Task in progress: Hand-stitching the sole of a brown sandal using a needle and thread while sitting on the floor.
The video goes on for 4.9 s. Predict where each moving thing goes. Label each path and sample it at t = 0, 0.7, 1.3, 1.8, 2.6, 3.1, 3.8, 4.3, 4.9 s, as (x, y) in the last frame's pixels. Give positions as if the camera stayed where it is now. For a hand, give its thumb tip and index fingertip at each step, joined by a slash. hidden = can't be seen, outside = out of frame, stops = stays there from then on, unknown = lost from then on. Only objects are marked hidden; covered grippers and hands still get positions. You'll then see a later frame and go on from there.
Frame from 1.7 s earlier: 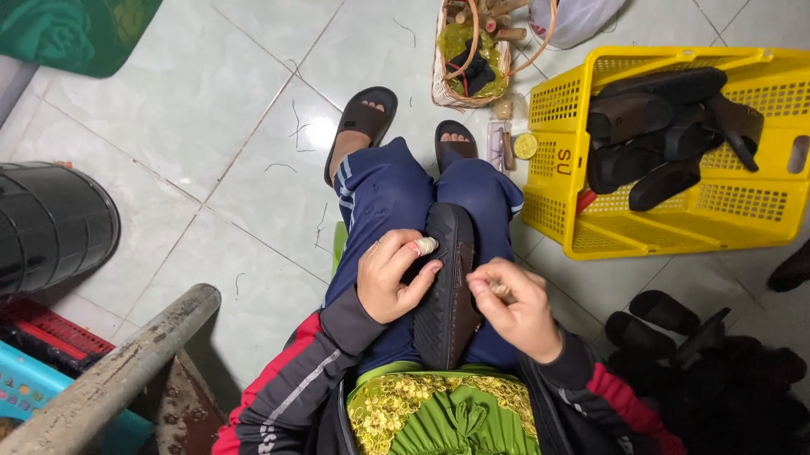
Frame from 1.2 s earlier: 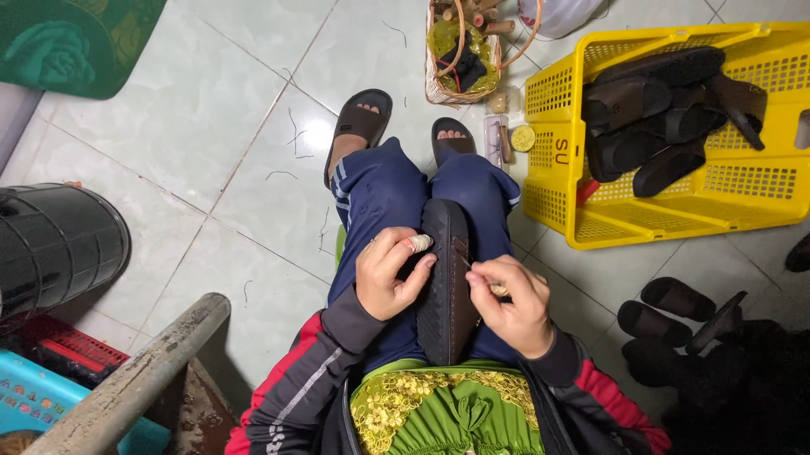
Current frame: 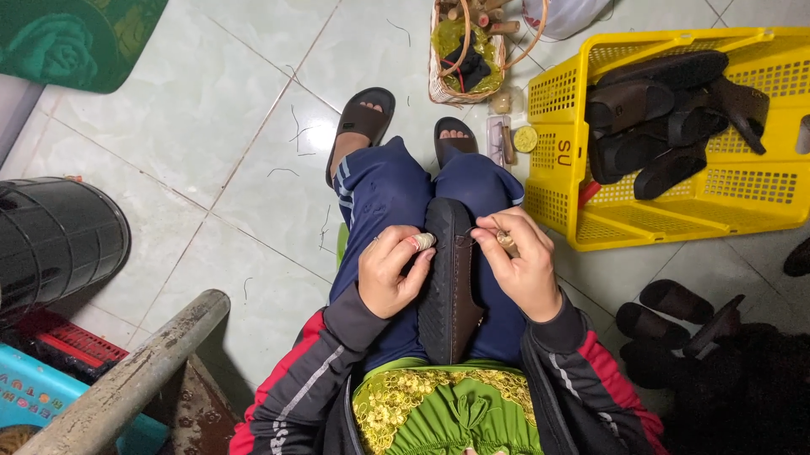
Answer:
wooden-handled stitching awl: (502, 239) (496, 257) (485, 255) (479, 264) (488, 263) (486, 271) (462, 298) (583, 236) hidden
left hand: (436, 247)/(427, 246) (434, 246)/(425, 246) (447, 257)/(424, 257) (352, 211)/(344, 227) (428, 274)/(436, 286) (439, 277)/(420, 258) (434, 293)/(417, 299) (378, 238)/(375, 228) (451, 244)/(447, 203)
right hand: (477, 227)/(478, 221) (480, 246)/(465, 236) (464, 250)/(461, 247) (460, 258)/(460, 263) (465, 255)/(464, 259) (457, 258)/(463, 257) (445, 268)/(440, 267) (562, 226)/(565, 218) (509, 252)/(505, 259)

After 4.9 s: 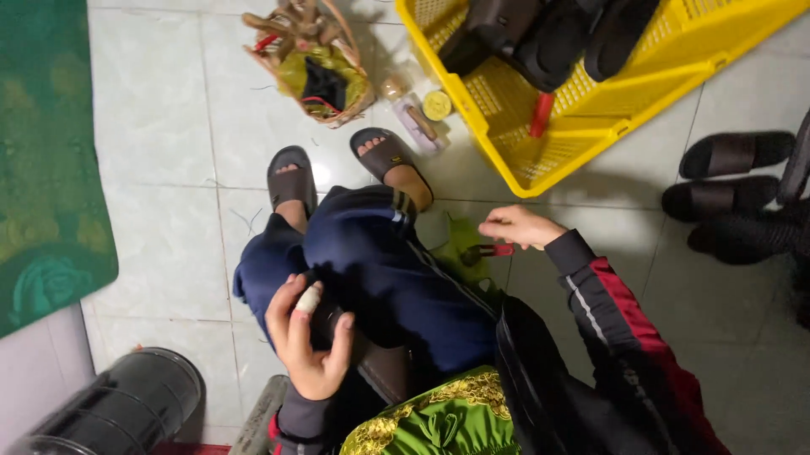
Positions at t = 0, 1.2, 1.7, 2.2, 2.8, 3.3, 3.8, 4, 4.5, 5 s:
brown slide sandal: (371, 358) (362, 383) (351, 388) (354, 387) (373, 361) (381, 358) (381, 370) (384, 384) (439, 333) (477, 334)
wooden-handled stitching awl: hidden (410, 316) (372, 332) (401, 321) (413, 319) (419, 306) (428, 301) (462, 297) (546, 288) (578, 297)
red thread snips: (491, 250) (396, 281) (362, 294) (385, 275) (391, 277) (396, 265) (399, 256) (436, 207) (530, 218) (583, 229)
left hand: (350, 315)/(318, 286) (322, 338)/(315, 339) (307, 351)/(302, 357) (259, 372)/(242, 373) (373, 315)/(350, 311) (390, 313)/(369, 306) (391, 320)/(365, 302) (400, 331)/(364, 319) (366, 352)/(349, 322) (408, 403)/(414, 386)
right hand: (484, 229)/(488, 235) (373, 326)/(358, 297) (336, 336)/(317, 322) (357, 323)/(340, 302) (372, 315)/(352, 300) (377, 303)/(366, 287) (388, 291)/(378, 281) (397, 255)/(398, 233) (506, 274)/(499, 238) (569, 288)/(552, 229)

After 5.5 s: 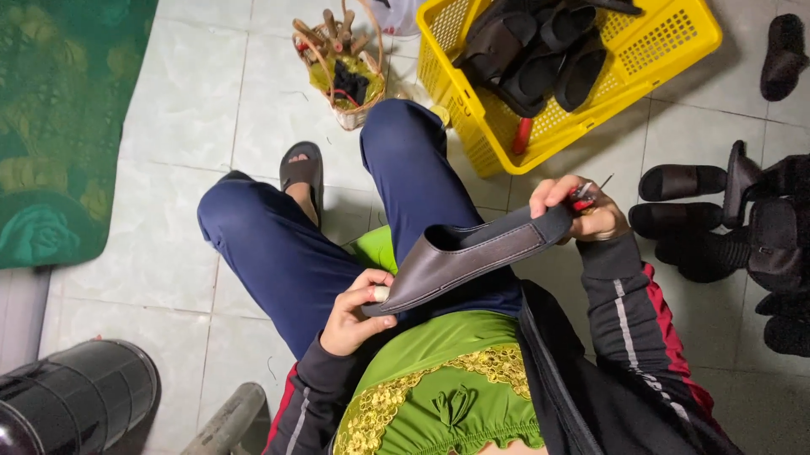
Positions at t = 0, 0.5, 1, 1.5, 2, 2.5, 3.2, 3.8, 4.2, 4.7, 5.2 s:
brown slide sandal: (463, 259) (464, 252) (441, 254) (307, 272) (318, 270) (393, 239) (406, 226) (345, 215) (333, 220) (327, 235) (345, 241)
wooden-handled stitching awl: (592, 197) (599, 203) (586, 226) (439, 313) (408, 301) (454, 235) (453, 220) (415, 275) (427, 260) (409, 279) (403, 287)
red thread snips: (581, 200) (579, 198) (558, 224) (418, 315) (391, 306) (438, 215) (444, 184) (407, 239) (424, 214) (400, 247) (384, 265)
left hand: (399, 320)/(389, 309) (399, 312)/(394, 296) (378, 303)/(371, 280) (177, 224)/(211, 221) (174, 218)/(229, 220) (158, 241)/(208, 167) (215, 274)/(176, 252) (355, 269)/(340, 221) (305, 264)/(350, 238) (288, 270)/(332, 242) (310, 260)/(337, 240)
right hand: (570, 232)/(554, 203) (572, 232)/(554, 190) (550, 255)/(529, 221) (421, 328)/(393, 309) (379, 318)/(361, 308) (429, 238)/(419, 218) (428, 206)/(423, 190) (388, 257)/(377, 221) (408, 234)/(398, 206) (380, 264)/(373, 242) (370, 281)/(357, 256)

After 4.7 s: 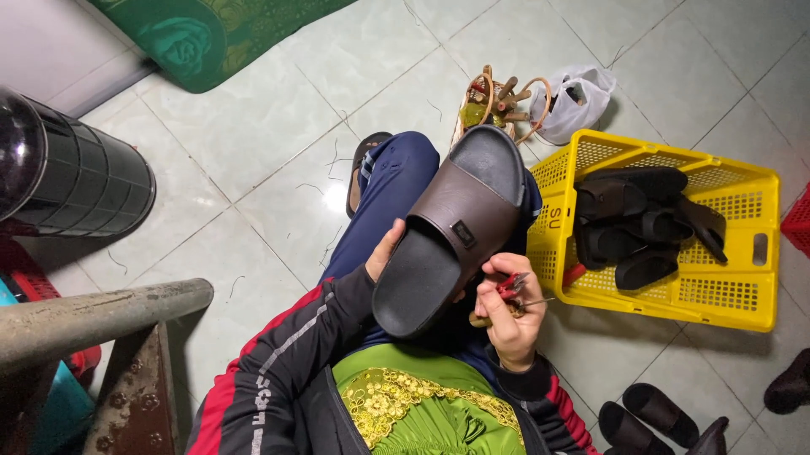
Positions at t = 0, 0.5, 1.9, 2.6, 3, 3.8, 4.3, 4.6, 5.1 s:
brown slide sandal: (452, 230) (439, 245) (424, 247) (404, 230) (364, 200) (402, 225) (418, 194) (438, 207) (432, 214)
wooden-handled stitching awl: (496, 313) (490, 315) (459, 329) (479, 318) (509, 328) (574, 321) hidden hidden hidden
red thread snips: (511, 286) (490, 288) (440, 316) hidden hidden (563, 300) (571, 314) (564, 317) (531, 331)
left hand: (395, 227)/(447, 238) (401, 234)/(430, 239) (413, 242)/(438, 230) (404, 230)/(443, 210) (354, 195)/(410, 178) (395, 223)/(438, 203) (406, 236)/(411, 178) (456, 239)/(413, 177) (444, 262)/(408, 195)
right hand: (483, 284)/(494, 265) (467, 289)/(476, 264) (417, 322)/(416, 295) (443, 309)/(451, 272) (503, 303)/(510, 269) (552, 310)/(568, 292) (560, 328)/(580, 304) (552, 330)/(568, 307) (528, 341)/(535, 322)

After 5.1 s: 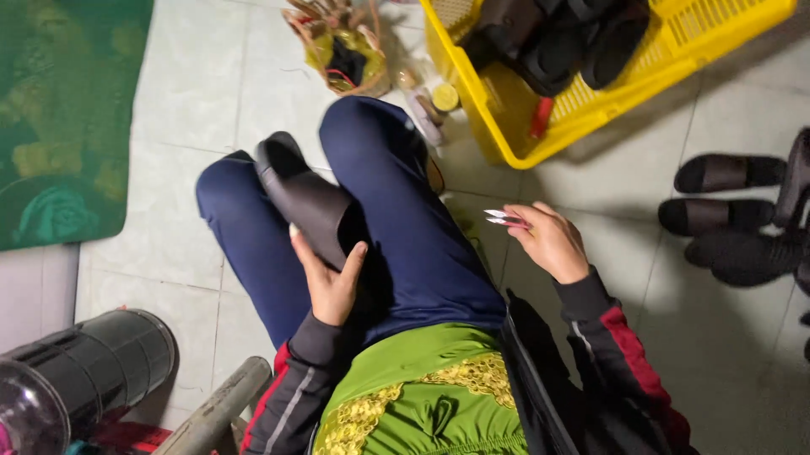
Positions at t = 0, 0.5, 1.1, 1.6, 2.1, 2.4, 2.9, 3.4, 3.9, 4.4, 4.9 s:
brown slide sandal: (319, 221) (330, 214) (353, 225) (359, 230) (363, 234) (371, 256) stops
wooden-handled stitching awl: hidden hidden hidden hidden (500, 152) (465, 102) outside outside outside outside (140, 197)
red thread snips: (508, 220) (478, 222) hidden hidden (487, 206) (487, 206) (487, 206) (487, 206) (487, 206) (487, 206) hidden
white plastic bag of thread: outside outside outside outside outside outside outside outside outside (376, 19) (152, 233)
left hand: (369, 245)/(288, 220) (382, 270)/(305, 233) (314, 203)/(271, 153) (338, 159)/(307, 123) (341, 156)/(317, 128) (333, 105)/(313, 76) unknown
right hand: (510, 232)/(505, 210) (496, 228)/(488, 217) (493, 227)/(491, 218) (507, 201)/(497, 192) (470, 163)/(479, 133) (450, 120)/(450, 102) outside outside outside outside (136, 221)/(51, 190)

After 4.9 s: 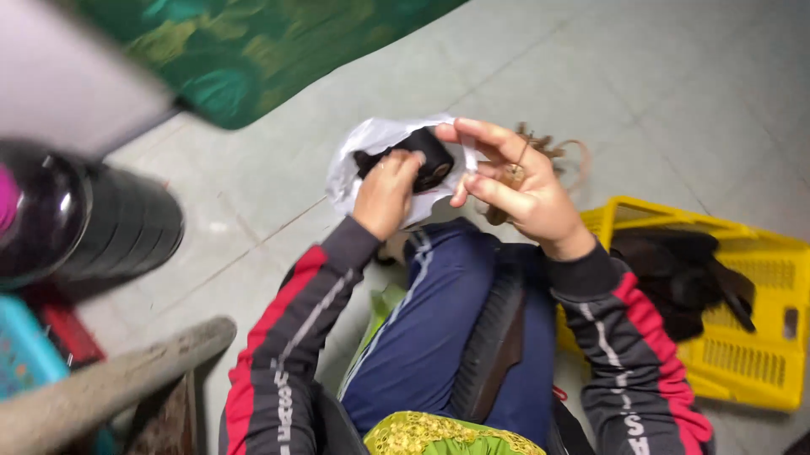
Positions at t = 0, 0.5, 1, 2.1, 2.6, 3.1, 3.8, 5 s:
wooden-handled stitching awl: (509, 183) (424, 191) (452, 186) (523, 192) (519, 192) (518, 185) (516, 172) (514, 185)
white plastic bag of thread: (399, 167) (333, 216) (351, 229) (352, 238) (345, 234) (349, 235) (354, 235) (360, 237)
left hand: (412, 175)/(421, 156) (336, 217)/(338, 211) (334, 254)/(325, 252) (364, 256)/(363, 236) (373, 228)/(372, 218) (365, 253)/(338, 239) (359, 252)/(347, 255) (352, 260)/(335, 253)
right hand: (475, 185)/(467, 122) (399, 186)/(388, 145) (429, 198)/(406, 170) (513, 185)/(501, 163) (508, 170)/(498, 157) (506, 171)/(497, 157) (500, 172)/(491, 153) (499, 171)/(492, 156)

